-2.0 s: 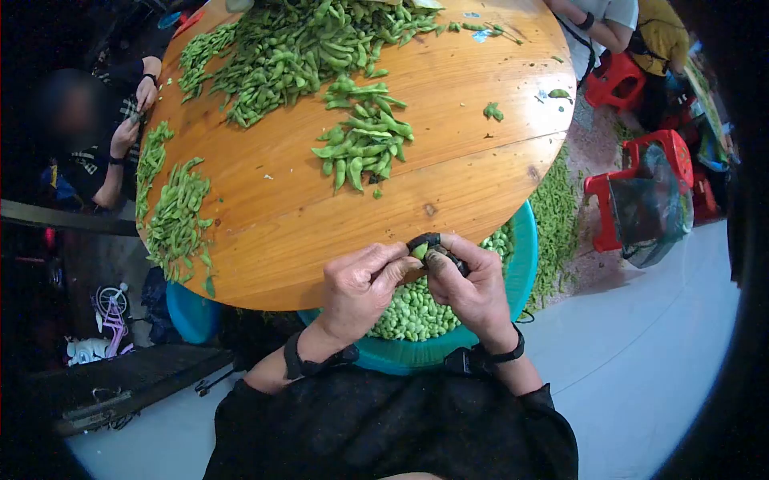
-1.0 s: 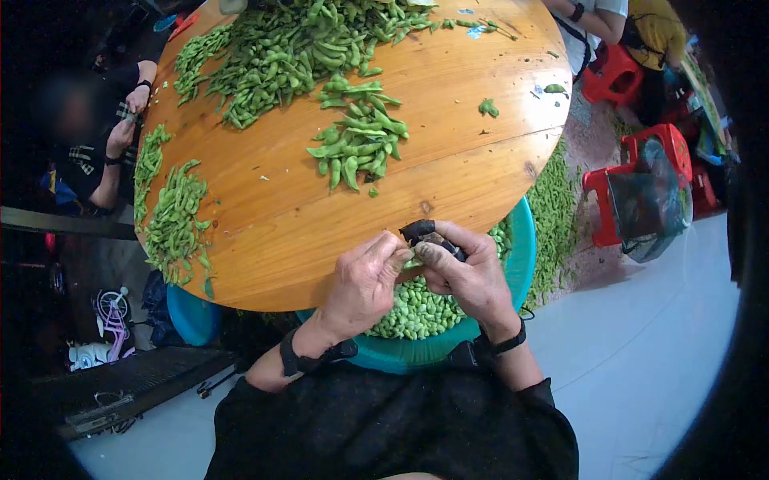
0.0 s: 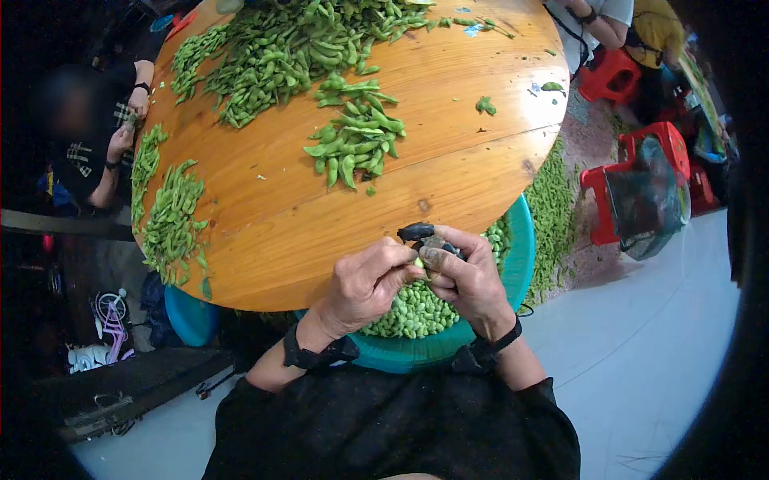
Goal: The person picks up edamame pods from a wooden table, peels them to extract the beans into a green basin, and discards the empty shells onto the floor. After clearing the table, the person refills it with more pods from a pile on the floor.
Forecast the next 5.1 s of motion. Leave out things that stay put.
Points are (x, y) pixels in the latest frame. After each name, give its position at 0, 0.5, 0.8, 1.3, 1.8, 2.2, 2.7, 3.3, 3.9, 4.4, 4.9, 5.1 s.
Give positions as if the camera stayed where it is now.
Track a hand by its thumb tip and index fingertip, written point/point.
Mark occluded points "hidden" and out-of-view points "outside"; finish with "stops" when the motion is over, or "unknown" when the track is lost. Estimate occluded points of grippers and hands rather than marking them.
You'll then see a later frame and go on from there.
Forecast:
green edamame pod: (419, 263) (413, 261) (416, 257) (413, 270) (517, 255) hidden hidden hidden hidden hidden hidden hidden
green edamame pod: hidden hidden hidden hidden hidden hidden (376, 215) (418, 254) (429, 257) (423, 263) (553, 250) (591, 238)
small black peeling tool: (446, 248) (447, 246) (450, 247) (450, 255) (554, 248) (596, 239) (462, 256) (456, 266) (464, 271) (456, 269) (570, 263) (606, 268)
left hand: (419, 272)/(414, 256) (402, 258)/(403, 240) (415, 267)/(416, 254) (400, 263)/(406, 263) (406, 314)/(415, 306) (345, 169)/(337, 161) (372, 212)/(370, 213) (418, 263)/(404, 235) (416, 259)/(402, 241) (423, 272)/(414, 280) (401, 297)/(412, 276) (307, 200)/(307, 191)
right hand: (428, 253)/(412, 233) (426, 249)/(412, 225) (426, 247)/(421, 217) (422, 263)/(412, 232) (537, 244)/(533, 220) (592, 235)/(594, 226) (450, 252)/(443, 228) (435, 263)/(424, 257) (437, 267)/(430, 251) (438, 272)/(423, 266) (564, 259)/(562, 246) (605, 269)/(611, 249)

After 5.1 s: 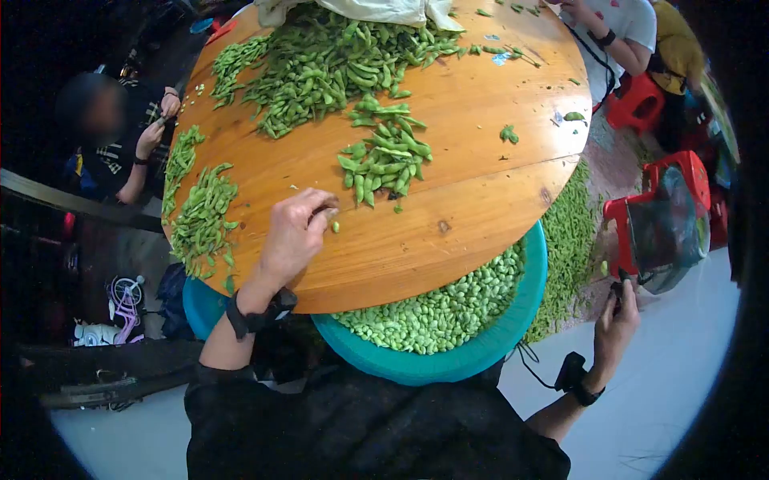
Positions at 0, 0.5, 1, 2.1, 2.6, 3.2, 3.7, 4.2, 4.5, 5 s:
small heap of edamame pods: (386, 154) (386, 154) (396, 165) (391, 211) stops
green edamame pod: hidden hidden hidden (451, 234) (455, 273) (451, 283) (448, 282) (449, 284) (456, 284) (563, 275)
small black peeling tool: (616, 299) (600, 283) (599, 290) (545, 287) (487, 292) (482, 297) (478, 307) (475, 314) (490, 302) (583, 291)
left hand: (335, 212)/(336, 204) (391, 325)/(404, 312) (417, 149)/(415, 119) (446, 239)/(450, 224) (446, 272)/(440, 269) (459, 298)/(453, 279) (448, 278)/(461, 288) (447, 287)/(461, 280) (443, 285)/(453, 278) (436, 315)/(437, 304)
right hand: (616, 299)/(623, 279) (599, 281)/(604, 268) (600, 286)/(602, 280) (537, 281)/(534, 259) (469, 287)/(456, 272) (466, 289)/(460, 277) (465, 295)/(466, 283) (466, 298)/(468, 289) (467, 296)/(465, 275) (577, 281)/(573, 268)

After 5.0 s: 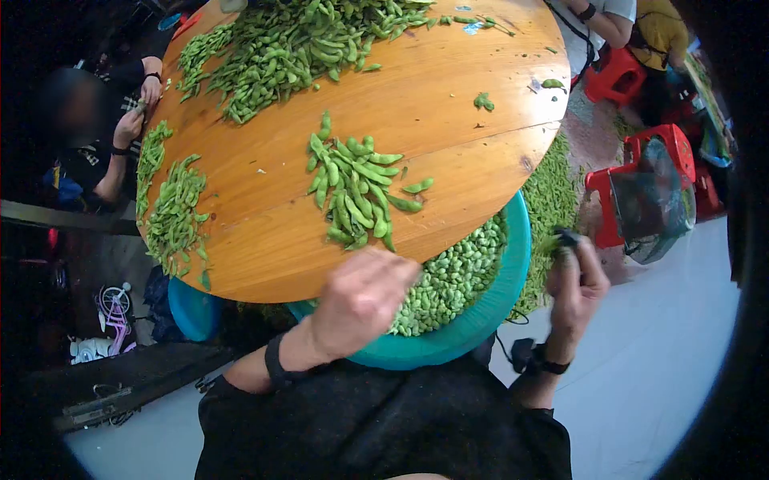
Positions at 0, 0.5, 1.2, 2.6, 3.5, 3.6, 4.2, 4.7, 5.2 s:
green edamame pod: hidden (372, 228) (428, 251) (438, 266) (420, 253) (420, 252) (425, 264) (433, 277) (434, 273)
small black peeling tool: (573, 262) (549, 259) (469, 261) (471, 281) (466, 282) (460, 283) (464, 281) (464, 285) (467, 279)
left hand: (417, 294)/(417, 282) (377, 237)/(368, 223) (415, 272)/(419, 255) (426, 266)/(417, 257) (422, 266)/(428, 258) (416, 253)/(424, 240) (422, 265)/(417, 248) (426, 277)/(431, 263) (416, 276)/(420, 266)
right hand: (566, 250)/(560, 237) (543, 251)/(540, 233) (450, 256)/(435, 244) (456, 276)/(450, 279) (449, 280)/(444, 265) (448, 276)/(443, 261) (444, 277)/(441, 240) (441, 280)/(440, 243) (446, 272)/(443, 238)

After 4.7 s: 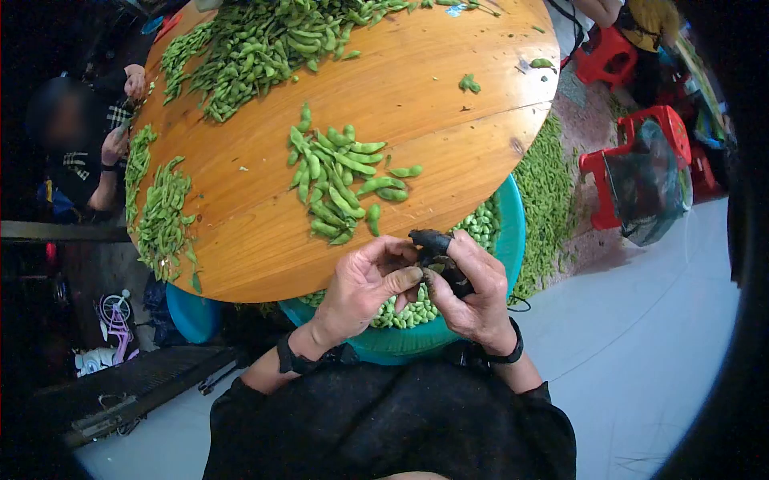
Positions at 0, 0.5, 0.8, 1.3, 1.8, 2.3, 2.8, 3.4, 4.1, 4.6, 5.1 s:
green edamame pod: (422, 270) (423, 266) (434, 267) (427, 264) (426, 269) (421, 269) (420, 273) (469, 300) hidden hidden hidden
small black peeling tool: (454, 277) (458, 271) (465, 261) (462, 274) (464, 266) (464, 264) (454, 284) (509, 293) (575, 257) (560, 273) (521, 298)
left hand: (414, 270)/(420, 255) (403, 269)/(408, 259) (423, 281)/(423, 271) (425, 275)/(420, 258) (432, 283)/(425, 266) (415, 264)/(425, 285) (425, 276)/(439, 274) (429, 318)/(447, 310) (444, 265)/(442, 248) (440, 329)/(442, 322) (442, 330)/(455, 316)
right hand: (430, 272)/(426, 234) (436, 264)/(430, 229) (442, 260)/(432, 233) (445, 260)/(440, 229) (437, 270)/(433, 242) (438, 269)/(431, 246) (438, 274)/(433, 246) (488, 294)/(488, 281) (567, 251)/(570, 238) (548, 270)/(545, 254) (501, 301)/(510, 286)

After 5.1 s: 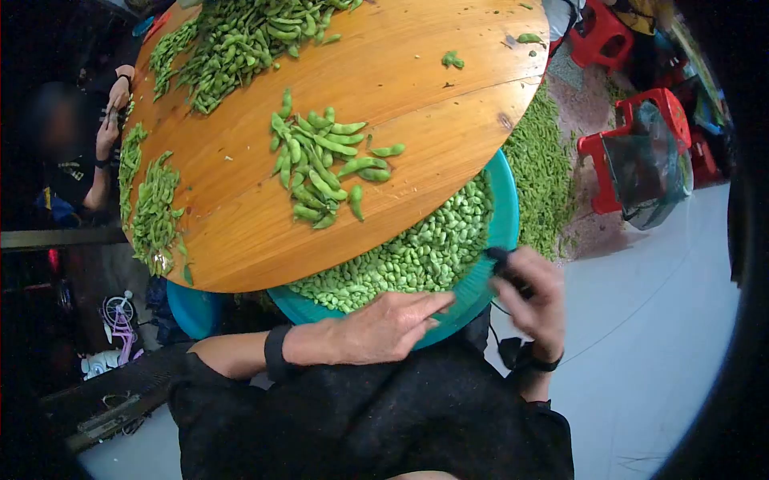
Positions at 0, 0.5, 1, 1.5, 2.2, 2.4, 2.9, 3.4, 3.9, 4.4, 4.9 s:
green edamame pod: (356, 202) (356, 202) (356, 202) (356, 202) (397, 233) (405, 238) (408, 242) (415, 259) (407, 259) (466, 254) hidden
small black peeling tool: (515, 281) (573, 246) (560, 246) (564, 240) (480, 253) (442, 258) (446, 257) (445, 255) (438, 282) (502, 268) (548, 229)
left hand: (432, 315)/(445, 301) (407, 249)/(422, 240) (409, 245)/(407, 244) (378, 253)/(371, 243) (388, 237)/(387, 218) (397, 244)/(399, 239) (400, 246)/(392, 244) (402, 258)/(402, 261) (418, 265)/(407, 258) (408, 297)/(419, 275) (345, 169)/(349, 146)
right hand: (494, 284)/(503, 268) (568, 235)/(571, 223) (556, 238)/(558, 225) (559, 232)/(562, 222) (470, 248)/(456, 224) (424, 254)/(409, 228) (425, 256)/(413, 229) (426, 256)/(407, 244) (422, 268)/(418, 253) (487, 258)/(483, 247) (542, 223)/(540, 206)

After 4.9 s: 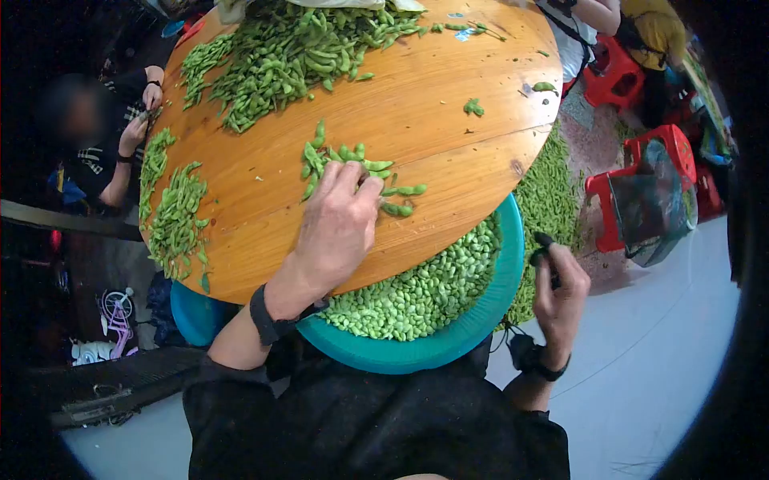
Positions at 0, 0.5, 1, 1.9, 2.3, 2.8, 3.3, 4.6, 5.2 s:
green edamame pod: (384, 193) (424, 255) (433, 280) (421, 275) (514, 271) hidden hidden hidden hidden
green edamame pod: (396, 209) (396, 209) (396, 209) (396, 209) (396, 209) (420, 222) (425, 270) (482, 301) hidden
green edamame pod: (411, 190) (411, 190) (411, 190) (411, 190) (411, 190) (411, 190) (411, 190) (411, 190) (441, 232)
small black peeling tool: (549, 266) (458, 270) (464, 276) (450, 301) (540, 283) (514, 268) (459, 286) (517, 311) (507, 271)
left hand: (373, 204)/(378, 183) (410, 264)/(405, 258) (420, 287)/(418, 285) (410, 278)/(431, 270) (419, 314)/(437, 301) (409, 233)/(414, 218) (418, 277)/(416, 275) (422, 299)/(434, 289) (429, 238)/(430, 225)
right hand: (544, 261)/(543, 246) (439, 269)/(424, 251) (446, 279)/(429, 272) (437, 290)/(436, 273) (531, 278)/(526, 266) (503, 265)/(498, 244) (440, 284)/(427, 262) (506, 310)/(504, 299) (495, 267)/(488, 247)

